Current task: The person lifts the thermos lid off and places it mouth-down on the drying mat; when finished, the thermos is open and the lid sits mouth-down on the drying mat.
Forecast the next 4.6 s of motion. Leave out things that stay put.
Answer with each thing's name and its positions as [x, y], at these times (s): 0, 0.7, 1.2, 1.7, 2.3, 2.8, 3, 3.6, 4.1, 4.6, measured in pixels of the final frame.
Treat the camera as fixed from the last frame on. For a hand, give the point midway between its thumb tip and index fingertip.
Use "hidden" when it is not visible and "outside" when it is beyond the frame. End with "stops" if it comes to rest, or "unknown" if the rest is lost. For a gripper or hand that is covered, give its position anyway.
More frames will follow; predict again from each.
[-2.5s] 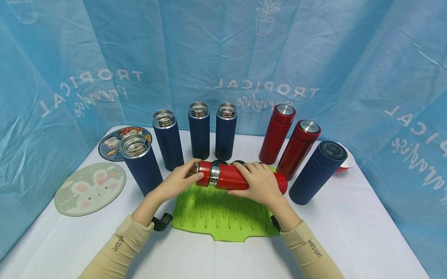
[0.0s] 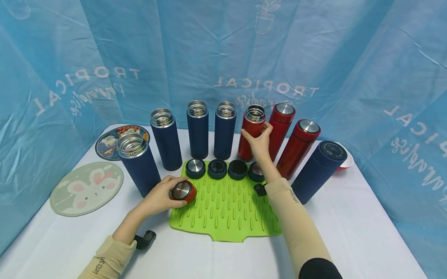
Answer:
right hand: [247, 125] [245, 125] [245, 125] [249, 127] [264, 132] [269, 130] [270, 130] [271, 127] stops

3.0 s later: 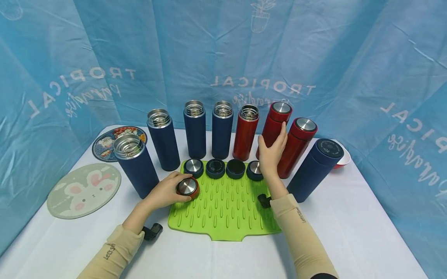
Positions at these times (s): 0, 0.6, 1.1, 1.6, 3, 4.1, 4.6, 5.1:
red thermos body: [272, 134] [272, 134] [272, 135] [272, 134] [256, 144] [254, 178] stops
red steel-topped lid: [281, 111] [281, 111] [281, 111] [281, 111] [253, 114] [213, 173] [210, 176] [210, 177]
left hand: [187, 186] [189, 186] [186, 188] [181, 192] [170, 200] [184, 176] [206, 175] [207, 176]
right hand: [267, 128] [268, 126] [270, 125] [271, 126] [252, 132] [228, 177] [222, 179] [222, 180]

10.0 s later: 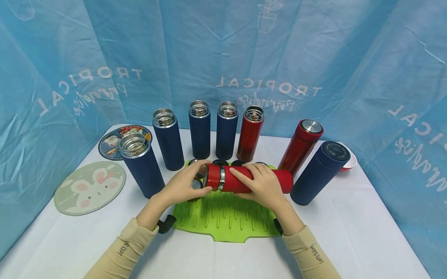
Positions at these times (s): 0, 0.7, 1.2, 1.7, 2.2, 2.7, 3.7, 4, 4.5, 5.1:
red thermos body: [256, 181] [259, 165] [272, 144] [273, 136] stops
red steel-topped lid: [212, 177] [204, 174] [209, 181] [215, 187] [216, 190] stops
left hand: [207, 174] [203, 171] [207, 179] [213, 185] [215, 188] stops
right hand: [229, 181] [243, 161] [266, 135] [269, 126] [271, 124] [273, 123] [275, 126] [275, 125] [269, 128] [276, 137]

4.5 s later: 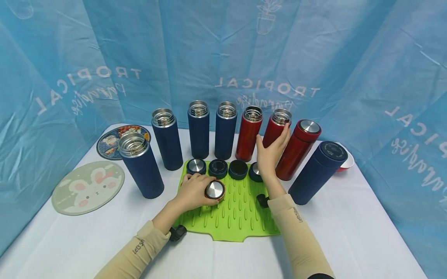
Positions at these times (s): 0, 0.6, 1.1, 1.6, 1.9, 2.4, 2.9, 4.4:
red thermos body: [295, 154] [295, 154] [295, 154] [295, 154] [295, 154] [295, 153] [296, 151] [261, 155]
red steel-topped lid: [308, 129] [308, 129] [308, 129] [308, 129] [308, 129] [307, 129] [308, 130] [247, 131]
right hand: [268, 128] [275, 137] [284, 139] [288, 138] [291, 139] [295, 142] [296, 141] [251, 144]

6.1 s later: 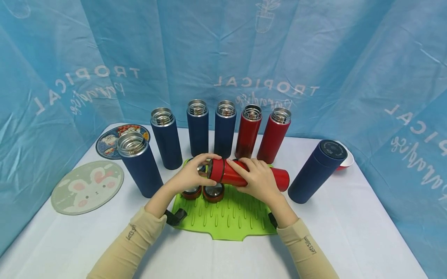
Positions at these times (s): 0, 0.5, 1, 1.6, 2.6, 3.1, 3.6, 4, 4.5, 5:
red thermos body: [256, 176] [256, 175] [256, 173] [256, 174] [257, 174] [257, 174] [257, 173] [256, 175] [255, 174] [257, 164]
red steel-topped lid: [216, 170] [215, 170] [214, 172] [215, 172] [216, 171] [215, 170] [215, 170] [215, 171] [211, 170] [207, 167]
left hand: [215, 170] [213, 168] [210, 160] [213, 173] [213, 168] [213, 168] [213, 168] [211, 171] [209, 164] [210, 162]
right hand: [227, 174] [226, 174] [225, 174] [226, 174] [224, 174] [224, 174] [225, 174] [225, 174] [225, 174] [238, 157]

